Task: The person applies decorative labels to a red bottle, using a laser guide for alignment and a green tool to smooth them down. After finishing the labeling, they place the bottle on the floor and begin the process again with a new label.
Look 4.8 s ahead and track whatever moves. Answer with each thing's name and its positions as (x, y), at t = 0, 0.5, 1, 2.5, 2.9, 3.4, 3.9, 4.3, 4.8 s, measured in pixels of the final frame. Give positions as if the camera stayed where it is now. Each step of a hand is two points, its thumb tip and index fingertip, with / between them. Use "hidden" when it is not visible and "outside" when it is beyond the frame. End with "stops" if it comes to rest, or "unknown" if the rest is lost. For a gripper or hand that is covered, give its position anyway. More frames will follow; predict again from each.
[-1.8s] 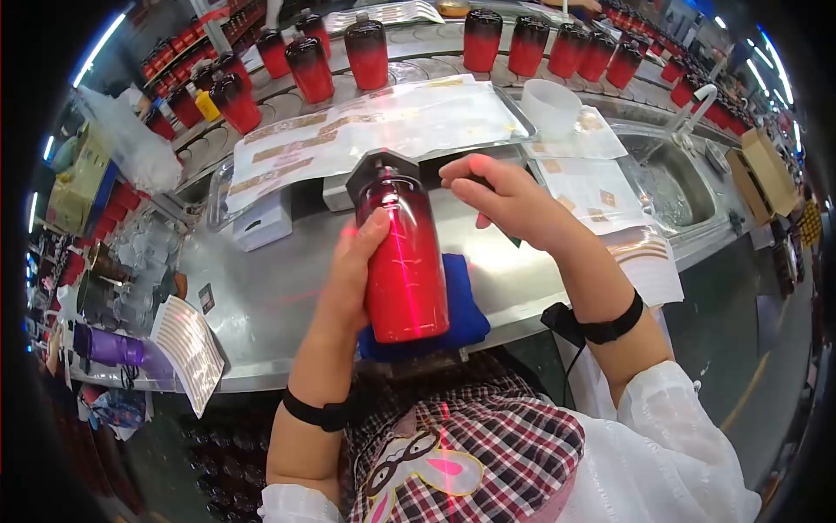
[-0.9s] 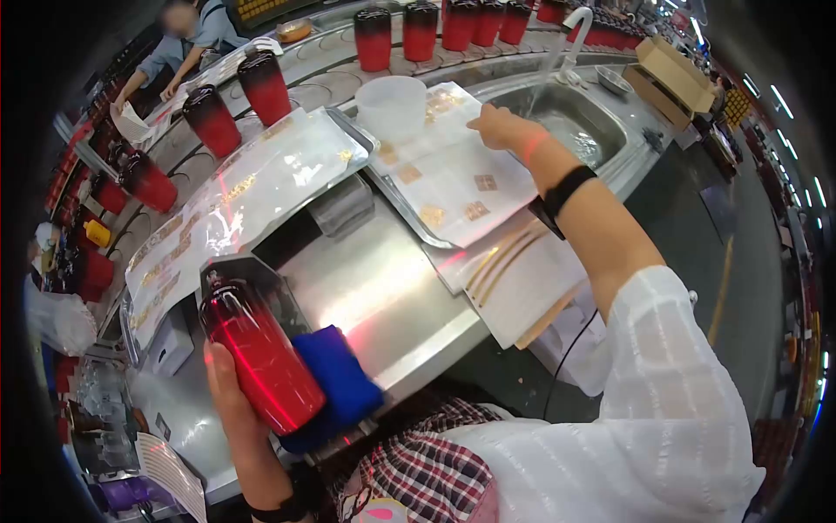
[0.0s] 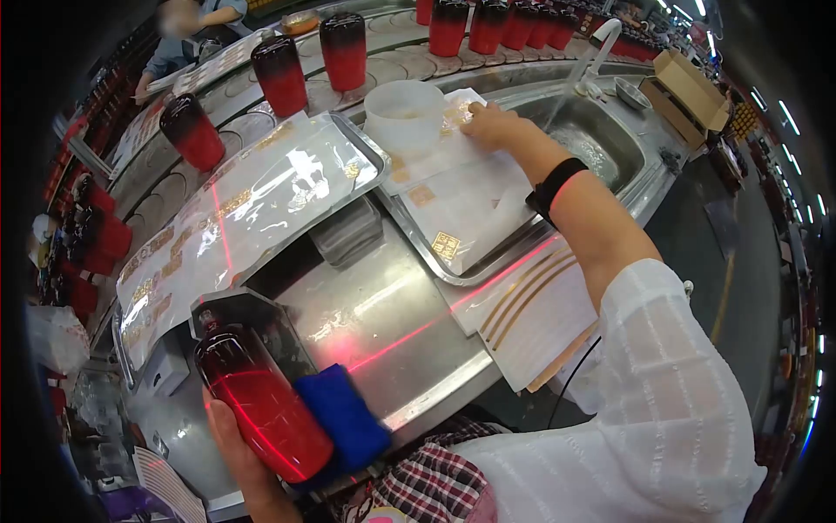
green scraper card: hidden hidden hidden hidden hidden (224, 356) (225, 354) (232, 360) (241, 367)
gold logo and large characters decal: (460, 116) (461, 123) hidden (236, 401) (232, 395) (229, 400) (233, 394) (237, 385) (227, 390)
left hand: (209, 399)/(228, 360) (205, 400)/(233, 361) (207, 401)/(242, 363) (204, 418)/(205, 367) (246, 407)/(201, 364) (219, 417)/(203, 363) (234, 412)/(205, 362) stops
right hand: (491, 141)/(461, 128) (477, 152)/(461, 139) (516, 148)/(512, 142) (218, 380)/(221, 364) (212, 376)/(215, 356) (207, 372)/(217, 354) (208, 372)/(215, 352) (219, 363)/(194, 340) (247, 405)/(205, 371)

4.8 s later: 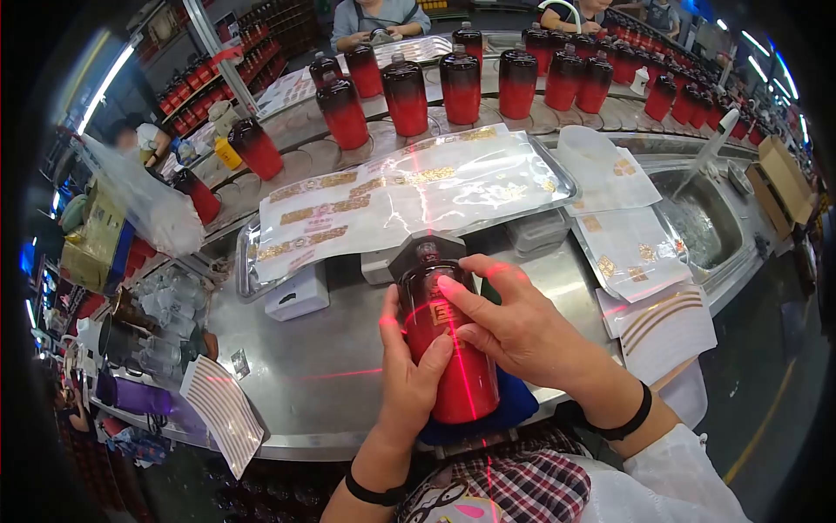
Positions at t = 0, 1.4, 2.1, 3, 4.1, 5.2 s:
green scraper card: (487, 290) (496, 295) (518, 306) (498, 266) hidden hidden
gold logo and large characters decal: (443, 314) (443, 312) (443, 311) (447, 322) (610, 213) (441, 315)
left hand: (444, 336)/(400, 288) (436, 316)/(397, 278) (435, 318)/(402, 278) (431, 300)/(427, 291) (434, 326)/(422, 284) (426, 329)/(402, 288)
right hand: (463, 331)/(447, 283) (474, 333)/(456, 283) (504, 301)/(500, 272) (492, 283)/(473, 247) (610, 205)/(613, 201) (439, 278)/(448, 264)

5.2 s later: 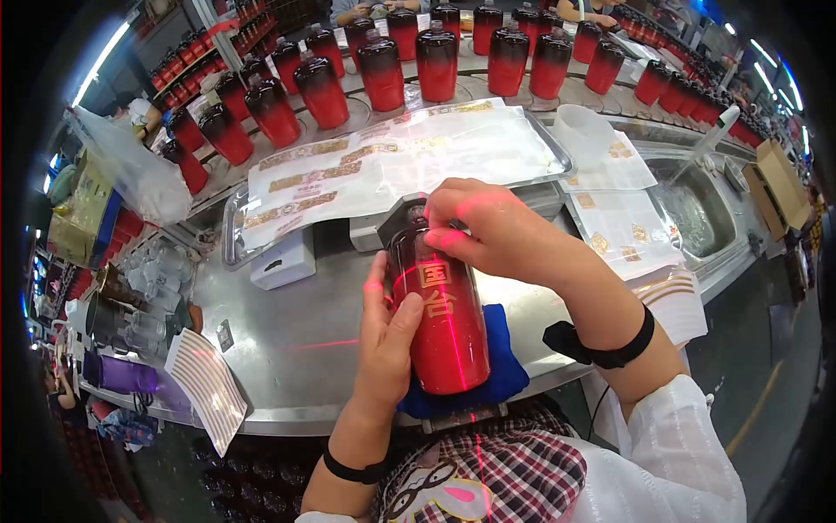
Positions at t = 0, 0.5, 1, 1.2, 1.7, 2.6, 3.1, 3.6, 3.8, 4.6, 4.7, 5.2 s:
green scraper card: hidden hidden hidden hidden hidden hidden hidden (497, 235) (494, 218) (471, 319) (503, 280) (476, 374)
left hand: (418, 294)/(392, 253) (420, 292)/(391, 250) (419, 292)/(390, 251) (436, 297)/(391, 253) (438, 298)/(392, 253) (412, 244)/(409, 227) (410, 234)/(412, 227) (439, 281)/(433, 224) (440, 289)/(438, 229) (419, 294)/(411, 231) (440, 302)/(439, 239) (401, 375)/(378, 314)
right hand: (433, 242)/(442, 227) (430, 241)/(441, 226) (428, 240)/(442, 229) (429, 241)/(440, 227) (431, 228)/(439, 217) (457, 280)/(439, 230) (454, 281)/(442, 232) (498, 239)/(508, 210) (487, 217)/(491, 190) (470, 313)/(464, 292) (492, 294)/(490, 271) (474, 359)/(458, 345)

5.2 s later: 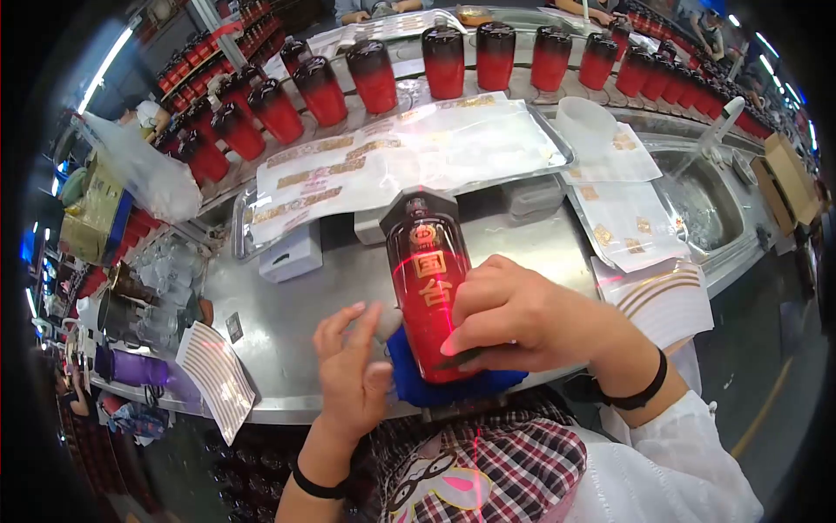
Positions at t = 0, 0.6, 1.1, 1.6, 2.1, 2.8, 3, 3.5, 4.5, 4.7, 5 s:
green scraper card: (468, 360) (503, 293) (526, 285) (534, 247) (530, 252) (556, 304) (570, 301) (561, 297) (509, 327) (504, 327) hidden
clear decal with small gold text: hidden hidden hidden hidden (273, 233) (465, 320) (503, 293) (499, 301) (450, 324) stops
left hand: (396, 359)/(376, 301) (441, 356)/(430, 289) (452, 377)/(449, 322) (293, 242)/(287, 223) (284, 236)/(279, 233) (457, 328)/(479, 314) (454, 314)/(451, 274) (475, 307)/(478, 302) (412, 334)/(405, 323) (415, 329)/(405, 322) (417, 327)/(403, 323)
right hand: (467, 345)/(449, 329) (495, 281)/(498, 266) (527, 271)/(518, 245) (546, 276)/(522, 259) (539, 276)/(519, 263) (521, 314)/(522, 310) (532, 311)/(534, 302) (528, 305)/(530, 293) (477, 332)/(487, 327) stops

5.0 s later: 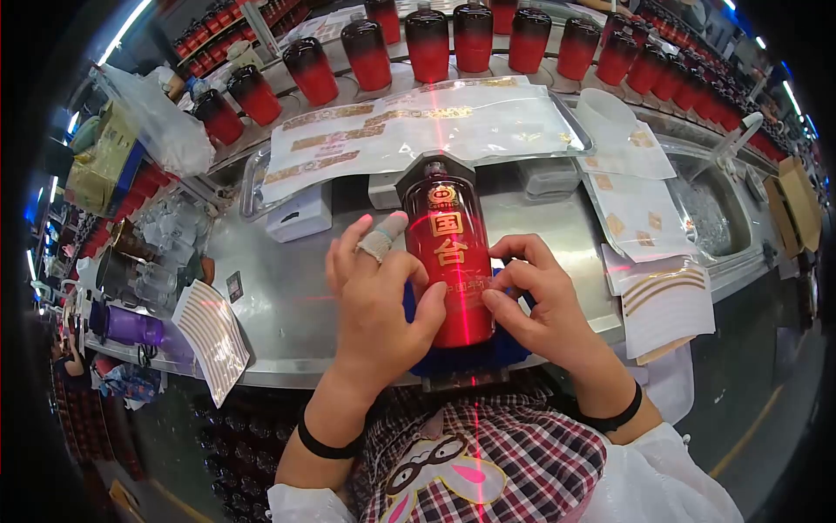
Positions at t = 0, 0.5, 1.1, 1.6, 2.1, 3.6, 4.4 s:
clear decal with small gold text: (464, 286) (463, 288) (467, 302) (465, 306) (492, 320) (462, 322) (463, 316)
left hand: (428, 288)/(415, 282) (424, 287)/(411, 280) (434, 299)/(430, 279) (430, 306)/(435, 302) (446, 318)/(451, 317) (437, 317)/(406, 267) (439, 310)/(409, 259)
right hand: (488, 300)/(496, 295) (488, 299)/(494, 294) (492, 303)/(497, 295) (495, 313)/(499, 300) (513, 315)/(528, 300) (481, 311)/(492, 300) (487, 312)/(502, 298)

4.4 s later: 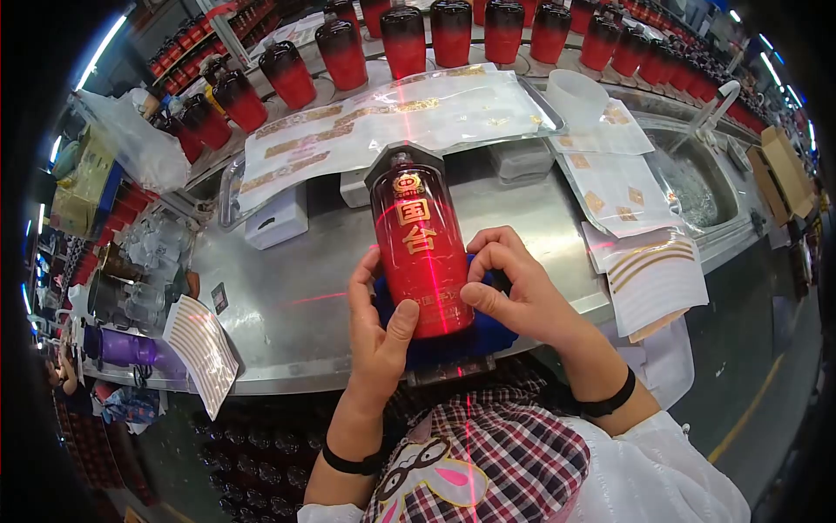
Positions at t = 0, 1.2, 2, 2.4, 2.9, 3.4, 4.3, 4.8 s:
green scraper card: (495, 281) (491, 282) (495, 273) (498, 292) (485, 305) (486, 307) (454, 297) (497, 151)
right hand: (462, 298)/(478, 282) (457, 306)/(479, 281) (477, 280)/(483, 253) (490, 280)/(493, 263) (479, 293)/(479, 276) (479, 295)/(480, 278) (481, 318)/(466, 298) (520, 190)/(481, 164)

